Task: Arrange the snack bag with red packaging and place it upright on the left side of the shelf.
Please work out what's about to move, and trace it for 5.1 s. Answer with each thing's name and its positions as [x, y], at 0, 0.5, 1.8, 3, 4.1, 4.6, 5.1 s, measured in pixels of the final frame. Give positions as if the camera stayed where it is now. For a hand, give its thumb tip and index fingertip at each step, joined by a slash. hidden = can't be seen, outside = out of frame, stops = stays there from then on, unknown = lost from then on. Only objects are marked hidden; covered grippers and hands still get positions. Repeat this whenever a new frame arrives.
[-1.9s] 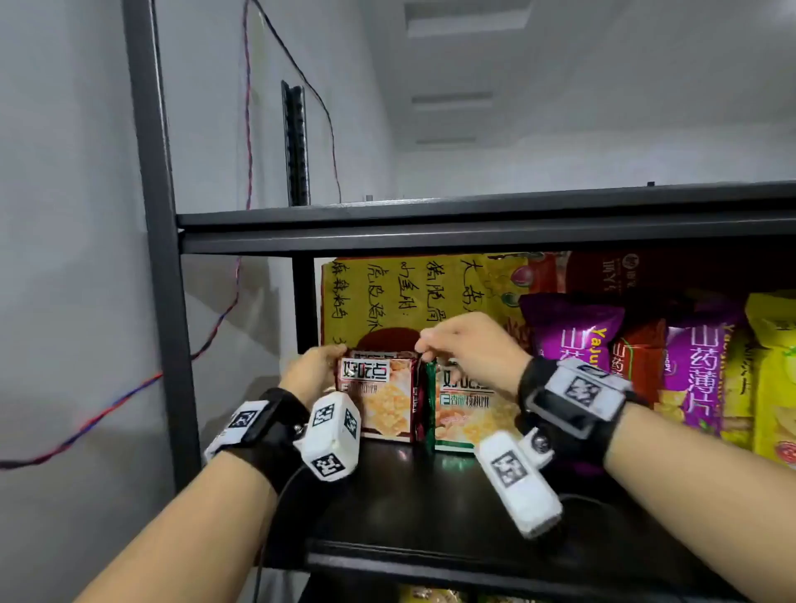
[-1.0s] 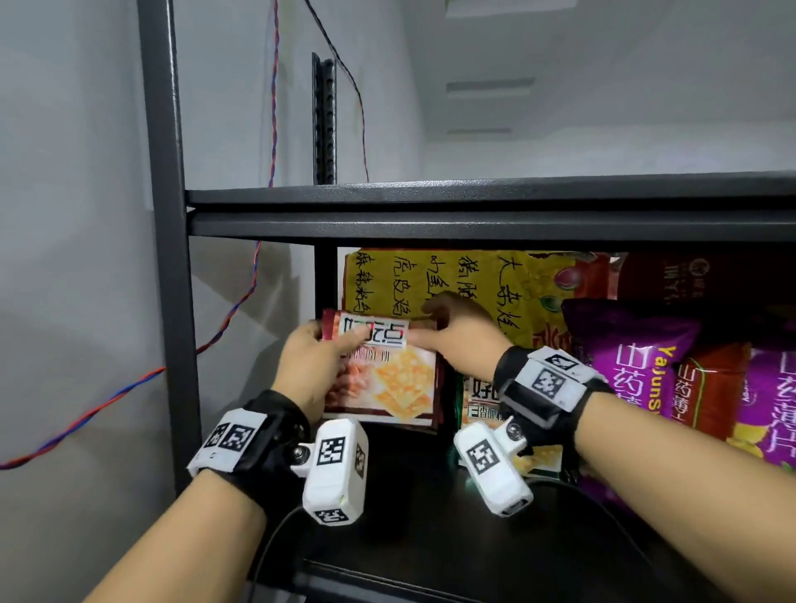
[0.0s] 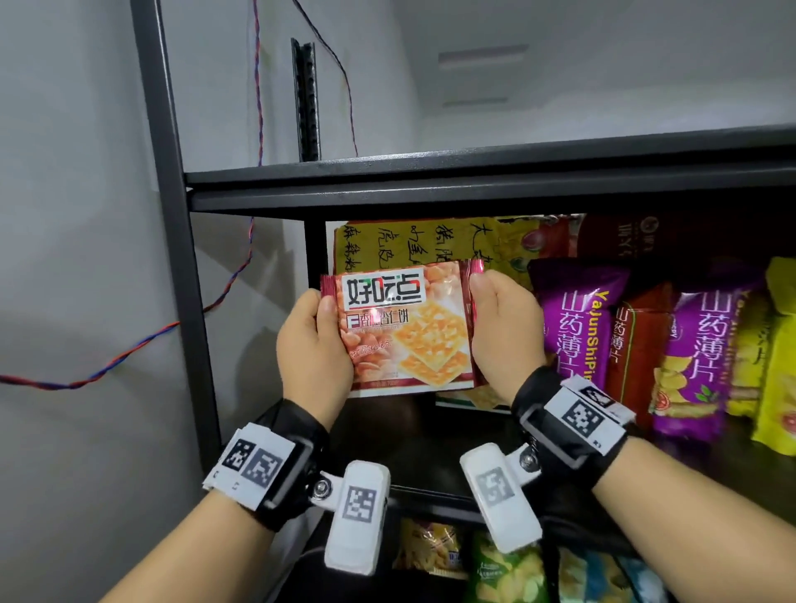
red biscuit packet: [403, 328] [411, 323] [435, 347] [431, 307] [405, 325] [389, 321] [378, 331]
left hand: [321, 296]/[334, 325] [329, 295]/[348, 313] [400, 308]/[385, 304] [461, 335]/[446, 295] [433, 338]/[382, 311] [370, 319]/[374, 299] [343, 336]/[343, 310]
right hand: [481, 273]/[486, 314] [482, 294]/[480, 334] [462, 319]/[441, 320] [436, 342]/[436, 300] [419, 349]/[430, 311] [435, 320]/[461, 271] [412, 359]/[414, 318]

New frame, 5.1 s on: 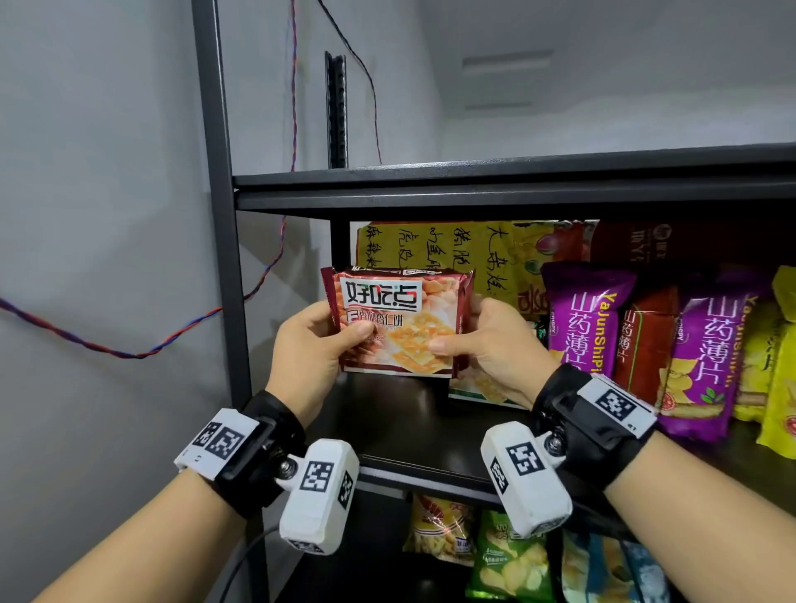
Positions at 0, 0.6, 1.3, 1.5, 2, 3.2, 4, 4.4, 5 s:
red biscuit packet: [398, 322] [355, 345] [348, 376] [348, 377] [354, 376] [378, 384] stops
red biscuit packet: hidden [413, 332] [402, 340] [401, 342] [399, 333] [435, 345] [454, 307] [454, 332] [450, 336]
left hand: [365, 326]/[367, 302] [328, 336]/[309, 318] [324, 371]/[306, 346] [325, 372]/[313, 367] [353, 408]/[343, 370] [360, 302]/[408, 322] [381, 310]/[396, 324] [387, 309]/[395, 327] [425, 290]/[432, 312]
right hand: [428, 349]/[431, 312] [413, 349]/[420, 316] [403, 329]/[395, 307] [418, 336]/[423, 325] [416, 314]/[421, 308] [489, 269]/[471, 320] [512, 268]/[522, 323] [500, 329]/[500, 339] [431, 358]/[439, 346]

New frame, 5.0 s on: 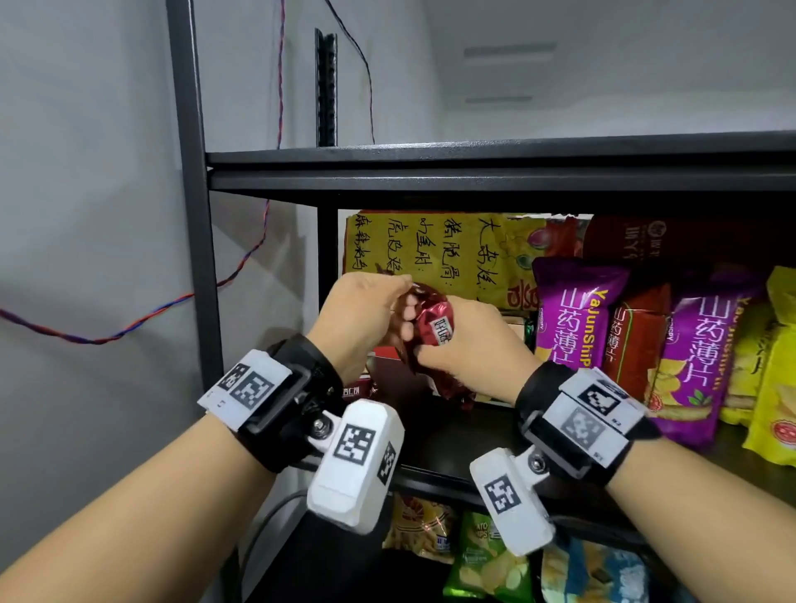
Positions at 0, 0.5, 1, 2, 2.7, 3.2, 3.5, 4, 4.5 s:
red biscuit packet: [357, 388] [357, 388] [357, 388] [357, 388] [357, 388] [357, 388] [331, 376] [347, 379] [381, 386]
red biscuit packet: [432, 329] [430, 307] [441, 314] [377, 304] [397, 315] [403, 297] [417, 292] [421, 289] [427, 282]
left hand: [407, 281]/[413, 303] [425, 321]/[426, 316] [411, 344]/[406, 285] [364, 302]/[361, 285] [370, 324]/[368, 289] [343, 320]/[347, 304] [325, 357]/[306, 365] [341, 380]/[315, 377] [348, 387]/[344, 390]
right hand: [412, 352]/[420, 339] [443, 322]/[418, 309] [459, 365]/[452, 334] [433, 359]/[407, 318] [439, 342]/[417, 298] [419, 325]/[437, 313] [427, 311]/[445, 318] [428, 306]/[452, 312] [433, 298]/[453, 302]

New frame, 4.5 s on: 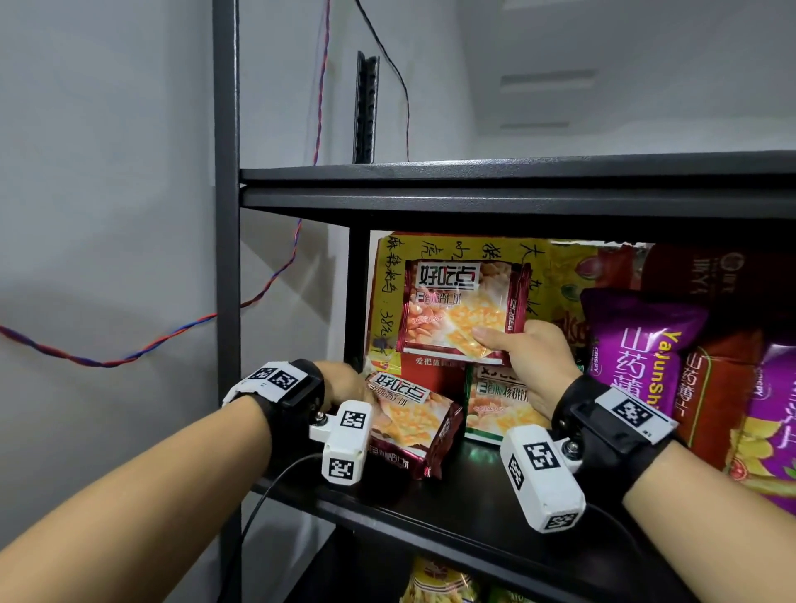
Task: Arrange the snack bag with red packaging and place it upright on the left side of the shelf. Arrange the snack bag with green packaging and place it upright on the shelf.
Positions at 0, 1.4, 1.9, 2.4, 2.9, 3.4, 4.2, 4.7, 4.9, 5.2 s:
red biscuit packet: [408, 423] [406, 328] [413, 331] [418, 331] [418, 331] hidden hidden hidden hidden hidden
red biscuit packet: [464, 311] [391, 345] [393, 349] [417, 360] [416, 361] [425, 369] stops
green biscuit packet: [505, 403] [505, 403] [505, 403] [505, 403] [513, 395] [506, 405] [473, 417] [471, 437] [470, 443] [474, 443]
left hand: [372, 421]/[367, 423] [369, 334]/[383, 338] [394, 324]/[389, 334] [409, 358]/[395, 339] [409, 348]/[388, 327] [459, 320]/[434, 298] [422, 358]/[444, 388] [401, 384]/[435, 392] [401, 386]/[420, 399] [410, 405]/[417, 422]
right hand: [470, 328]/[492, 334] [420, 383]/[425, 387] [420, 369]/[419, 377] [467, 367]/[469, 357] [512, 381]/[519, 354] [513, 392]/[516, 359] [523, 358]/[514, 360] [533, 387]/[520, 388] [538, 400]/[526, 400] [537, 422]/[531, 416]

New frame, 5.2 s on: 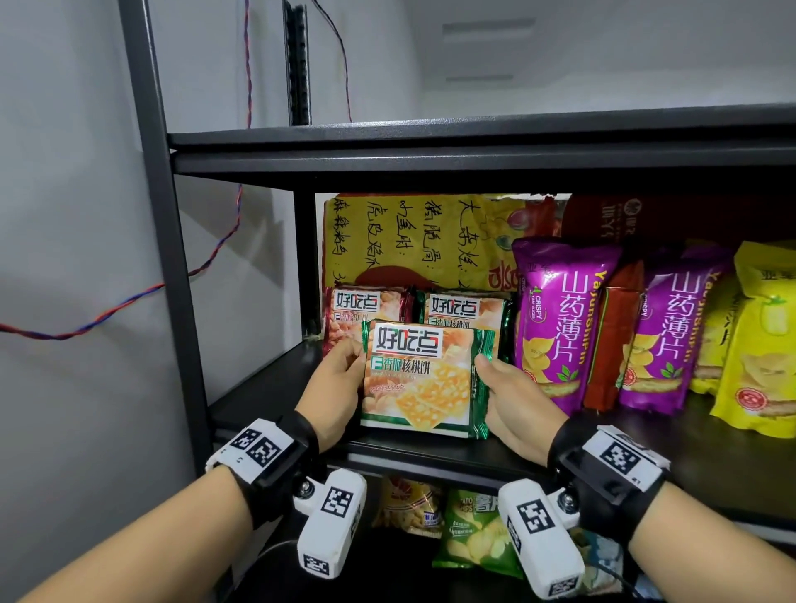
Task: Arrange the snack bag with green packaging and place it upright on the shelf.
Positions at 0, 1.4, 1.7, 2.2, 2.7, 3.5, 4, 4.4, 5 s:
green biscuit packet: [423, 379] [432, 337] [414, 340] [429, 337] [441, 329] [445, 335] [412, 331] [417, 322] [404, 316]
left hand: [365, 354]/[373, 367] [371, 356]/[373, 314] [378, 316]/[378, 296] [407, 325]/[397, 303] [416, 349]/[394, 309] [456, 370]/[422, 309] [408, 330]/[398, 302] [397, 337]/[382, 310] [399, 326]/[394, 301]
right hand: [475, 356]/[472, 353] [499, 312]/[500, 310] [490, 303]/[498, 312] [448, 331]/[433, 320] [512, 272]/[448, 310] [457, 335]/[467, 301] [472, 325]/[471, 278] [449, 337]/[444, 324] [449, 337]/[442, 297]

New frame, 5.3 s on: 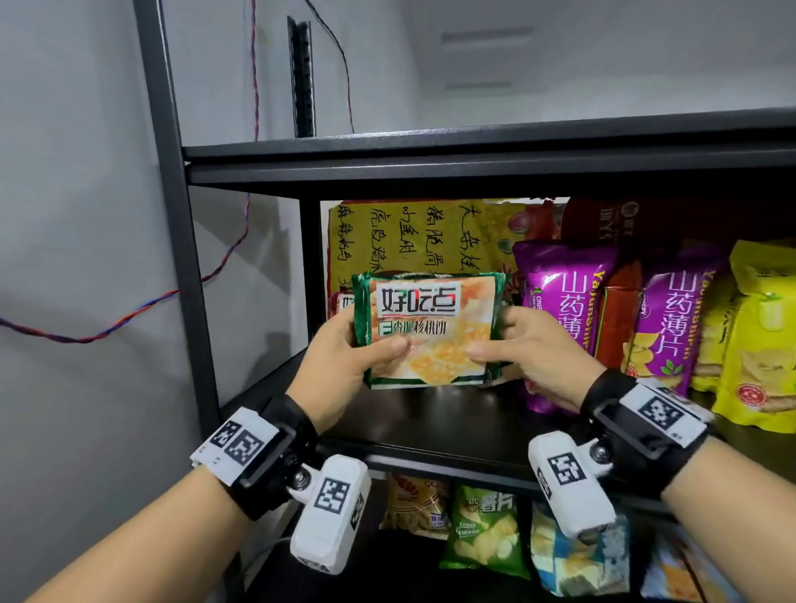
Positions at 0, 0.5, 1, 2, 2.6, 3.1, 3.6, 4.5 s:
green biscuit packet: [429, 329] [442, 325] [440, 331] [372, 336] [363, 341] [362, 339] [354, 339] [354, 339]
green biscuit packet: hidden hidden hidden [465, 332] [449, 335] [442, 341] [460, 373] [469, 382]
left hand: [405, 341]/[398, 312] [395, 350]/[395, 303] [400, 323]/[408, 318] [353, 344]/[348, 326] [339, 347]/[337, 333] [347, 332]/[300, 290] [434, 328]/[417, 331] [405, 342]/[408, 352]
right hand: [464, 353]/[462, 325] [466, 355]/[472, 313] [481, 310]/[469, 329] [470, 340]/[480, 332] [452, 335]/[498, 325] [450, 333]/[477, 337] [477, 350]/[479, 327] [526, 352]/[505, 347]

